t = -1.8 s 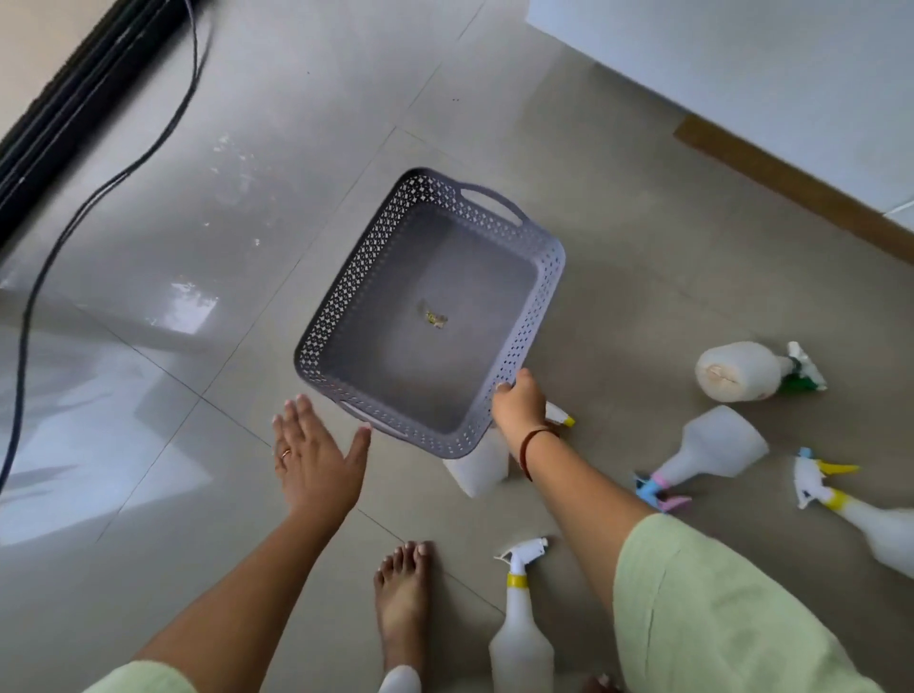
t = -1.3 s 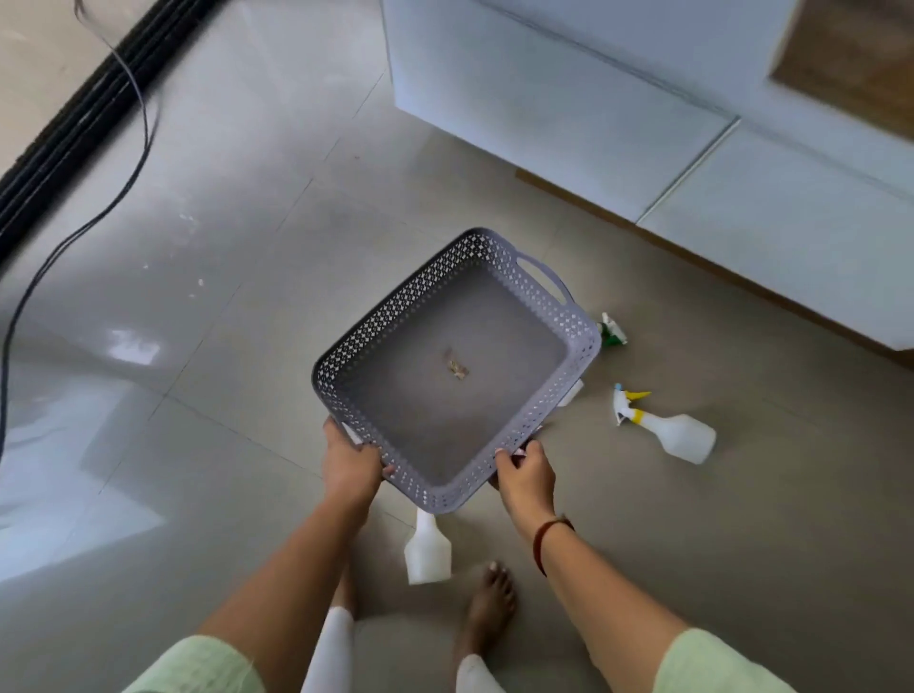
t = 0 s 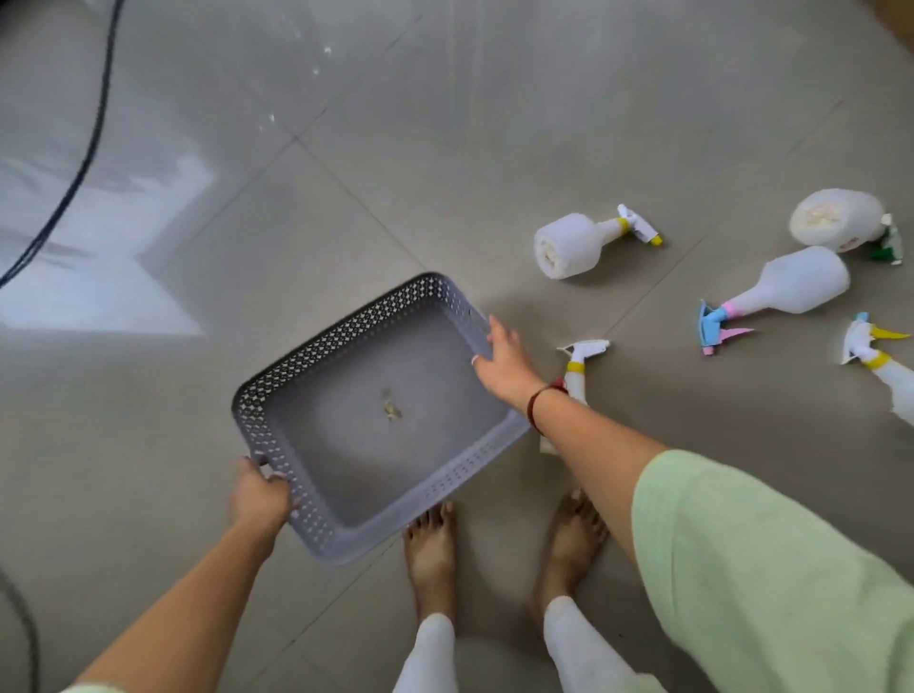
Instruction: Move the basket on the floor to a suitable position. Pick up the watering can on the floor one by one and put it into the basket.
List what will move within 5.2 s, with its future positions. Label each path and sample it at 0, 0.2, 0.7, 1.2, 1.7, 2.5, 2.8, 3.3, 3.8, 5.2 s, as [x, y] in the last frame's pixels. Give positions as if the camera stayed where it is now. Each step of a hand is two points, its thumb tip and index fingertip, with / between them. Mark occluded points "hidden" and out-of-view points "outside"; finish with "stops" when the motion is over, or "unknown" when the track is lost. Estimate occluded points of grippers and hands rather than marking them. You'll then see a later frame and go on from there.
gray perforated plastic basket: [386, 414] [402, 385] [409, 367] stops
spray bottle with white head and yellow collar: [574, 390] [574, 390] [574, 390] [574, 390] [573, 415] [389, 449] [385, 457] [389, 459] [394, 441] [394, 441]
spray bottle with yellow nozzle and collar: [586, 240] [586, 240] [586, 240] [586, 240] [586, 240] [586, 240] [586, 240] [586, 240] [586, 240] [543, 258]
left hand: [275, 485]/[271, 463] [324, 480]/[316, 467] [348, 466]/[310, 459] [509, 415]/[497, 395] [497, 427]/[478, 415] [354, 449]/[339, 457] [372, 470]/[351, 474] [387, 465]/[361, 474] [425, 406]/[400, 380] [486, 271]/[459, 252]
right hand: [476, 357]/[494, 319] [469, 326]/[477, 283] [486, 319]/[510, 281] [562, 397]/[600, 394] [567, 414]/[583, 413] [414, 465]/[417, 417] [461, 478]/[458, 444] [468, 470]/[468, 441] [547, 384]/[557, 358] [510, 249]/[541, 249]

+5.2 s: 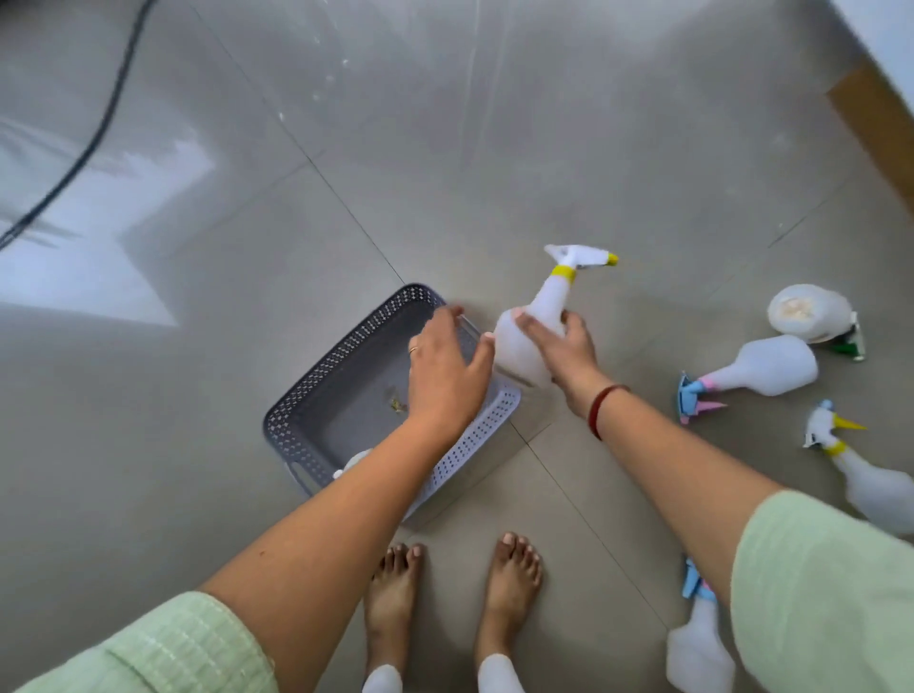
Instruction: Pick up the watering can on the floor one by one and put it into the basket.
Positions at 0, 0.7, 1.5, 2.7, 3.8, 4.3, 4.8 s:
spray bottle with yellow nozzle and collar: [541, 320] [325, 416] [306, 439] stops
spray bottle with pink head and blue trigger: [700, 640] [700, 640] [700, 640] [735, 654] [615, 465] [458, 423] [415, 436]
left hand: [489, 333]/[464, 309] [265, 364]/[235, 356] [289, 434]/[267, 441] [755, 604]/[736, 536] [707, 439]/[640, 443] [498, 419]/[460, 410] [435, 439]/[413, 419]
right hand: [512, 312]/[540, 312] [329, 476]/[316, 389] [436, 518]/[459, 478] [766, 654]/[785, 644] [632, 475]/[655, 463] [496, 456]/[486, 410] [565, 457]/[563, 432]

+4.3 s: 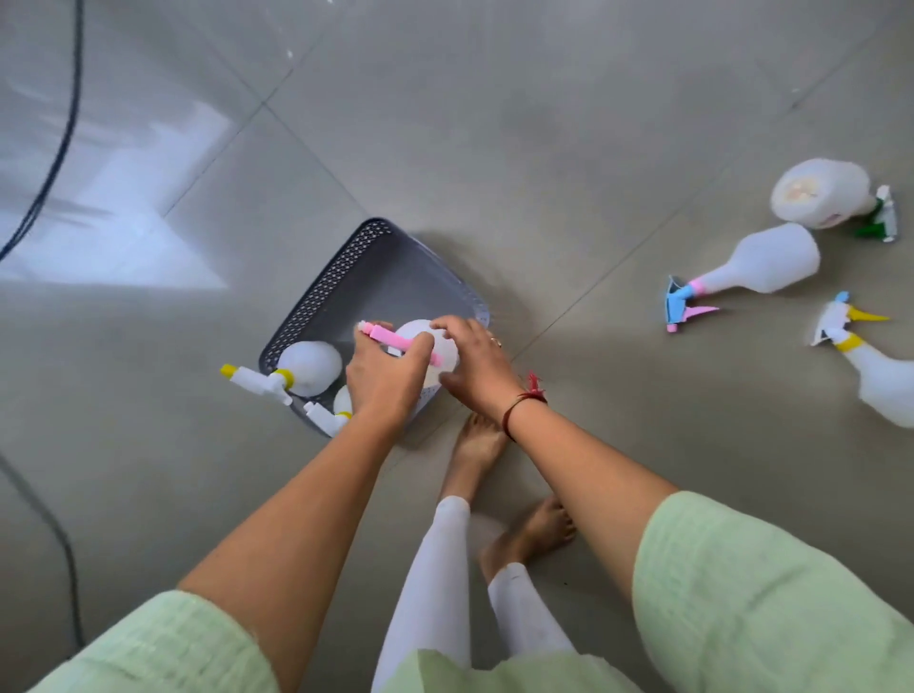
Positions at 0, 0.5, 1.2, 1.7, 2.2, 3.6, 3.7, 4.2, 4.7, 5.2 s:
spray bottle with pink head and blue trigger: [418, 349] [384, 364] [398, 374] stops
spray bottle with yellow trigger and blue nozzle: [880, 373] [880, 373] [880, 373] [880, 373] [888, 381] [508, 265] [479, 276] [436, 323] stops
left hand: [424, 339]/[395, 334] [386, 363]/[369, 348] [368, 324]/[301, 331] [629, 316]/[619, 285] [750, 342]/[741, 320] [448, 292]/[444, 280] [417, 306]/[412, 294] [387, 377]/[364, 358] [389, 384]/[379, 370] [487, 321]/[488, 286]
right hand: [444, 375]/[433, 333] [519, 372]/[519, 348] [560, 387]/[563, 365] [690, 304]/[701, 288] [862, 357]/[886, 345] [509, 270]/[498, 256] [480, 278]/[467, 265] [426, 327]/[422, 313] [417, 358]/[437, 305] [607, 263]/[659, 263]

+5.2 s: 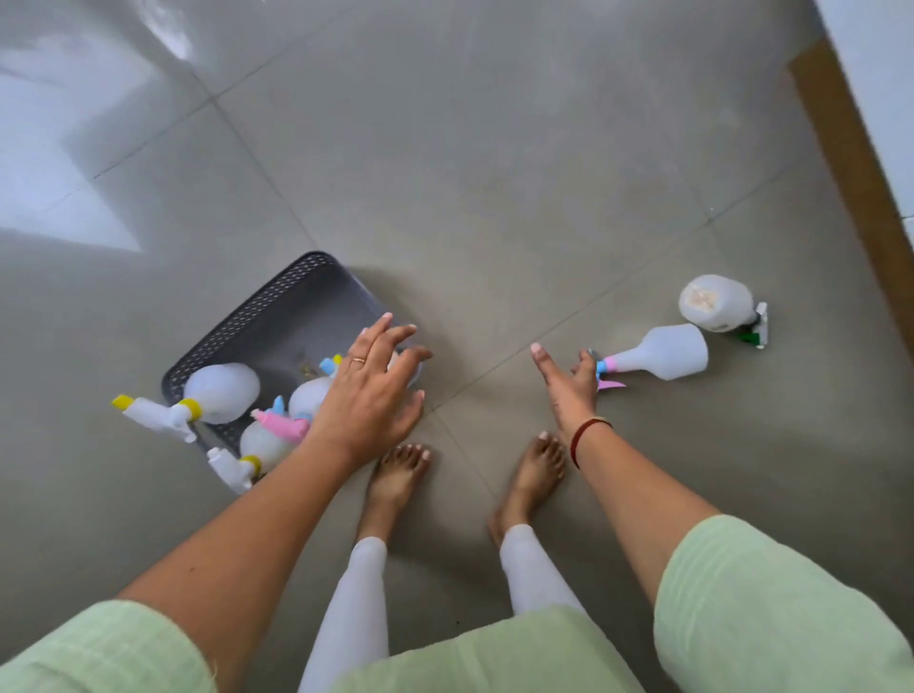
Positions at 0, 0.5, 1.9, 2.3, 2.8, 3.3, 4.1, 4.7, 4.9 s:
spray bottle with blue head and pink trigger: [656, 354] [656, 354] [554, 277] [301, 231] [311, 305] [337, 313] [340, 320] stops
left hand: [411, 398]/[416, 363] [612, 392]/[622, 365] [541, 328]/[537, 308] [310, 275]/[294, 270] [302, 302]/[285, 301] [326, 309]/[303, 321] [632, 321]/[632, 292] [595, 339]/[599, 330] [589, 340]/[593, 332]
right hand: [532, 347]/[577, 349] [712, 364]/[732, 353] [574, 280]/[568, 293] [433, 267]/[444, 267] [468, 298]/[482, 288] [505, 307]/[512, 301] [675, 310]/[702, 304] [690, 287]/[739, 281] [691, 288]/[733, 277]

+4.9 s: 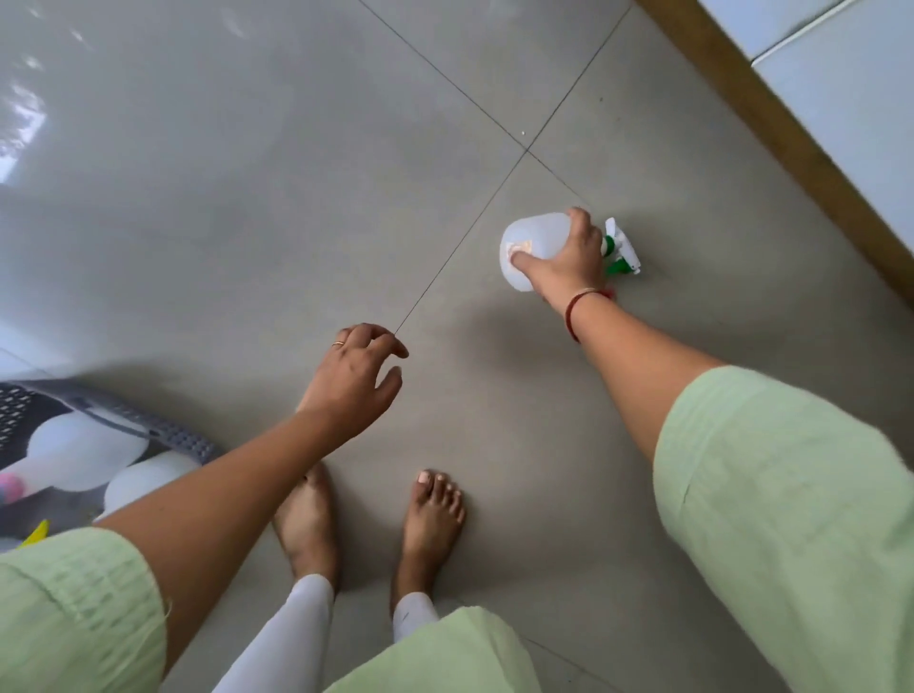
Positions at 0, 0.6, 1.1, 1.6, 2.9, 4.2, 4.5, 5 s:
spray bottle with white head and yellow collar: [13, 666] [13, 666] [13, 666] [13, 666] [13, 666] outside outside outside
spray bottle with pink head and blue trigger: [69, 588] [69, 588] [69, 588] [69, 588] [69, 588] [69, 588] [69, 588] [42, 595]
spray bottle with blue head and pink trigger: [64, 459] [64, 459] [64, 459] [64, 459] [64, 459] [24, 453] [9, 459] [7, 460]
spray bottle with green trigger and collar: [557, 251] [194, 297] outside outside outside outside stops
left hand: [394, 368]/[402, 353] [47, 241]/[96, 247] unknown
right hand: [512, 251]/[565, 216] [242, 447]/[91, 343] unknown

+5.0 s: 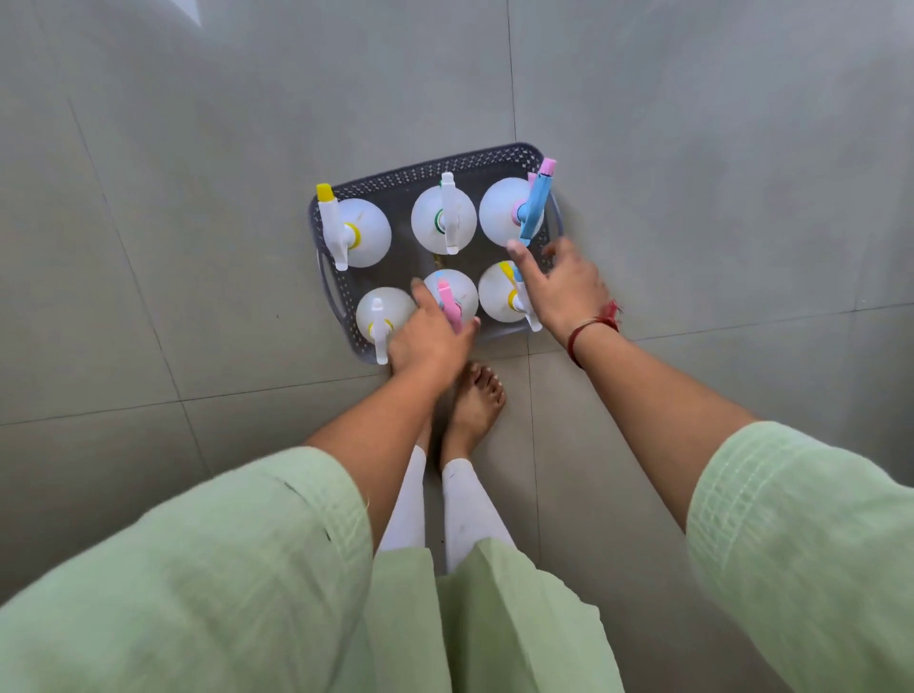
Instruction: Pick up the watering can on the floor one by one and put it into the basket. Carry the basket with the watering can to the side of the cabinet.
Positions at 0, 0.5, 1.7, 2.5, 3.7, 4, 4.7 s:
gray perforated plastic basket: [438, 253] [438, 253] [438, 253] [438, 254] [721, 427] hidden hidden
spray bottle with white head and yellow collar: [384, 319] [384, 319] [384, 319] [384, 320] outside hidden hidden
spray bottle with pink head and blue trigger: [450, 297] [452, 298] [437, 303] [449, 302] outside hidden hidden
spray bottle with yellow trigger and blue nozzle: [507, 293] [514, 292] [509, 292] [515, 292] outside hidden hidden
spray bottle with blue head and pink trigger: [517, 210] [517, 210] [517, 210] [513, 204] outside hidden outside
spray bottle with green trigger and collar: [444, 219] [444, 219] [444, 219] [444, 219] [876, 133] hidden hidden
left hand: [468, 316]/[410, 279] [458, 319]/[427, 282] [352, 276]/[355, 266] [332, 285]/[335, 278] outside unknown
right hand: [512, 242]/[543, 257] [526, 285]/[544, 279] [506, 177]/[548, 167] [545, 257]/[546, 249] outside unknown

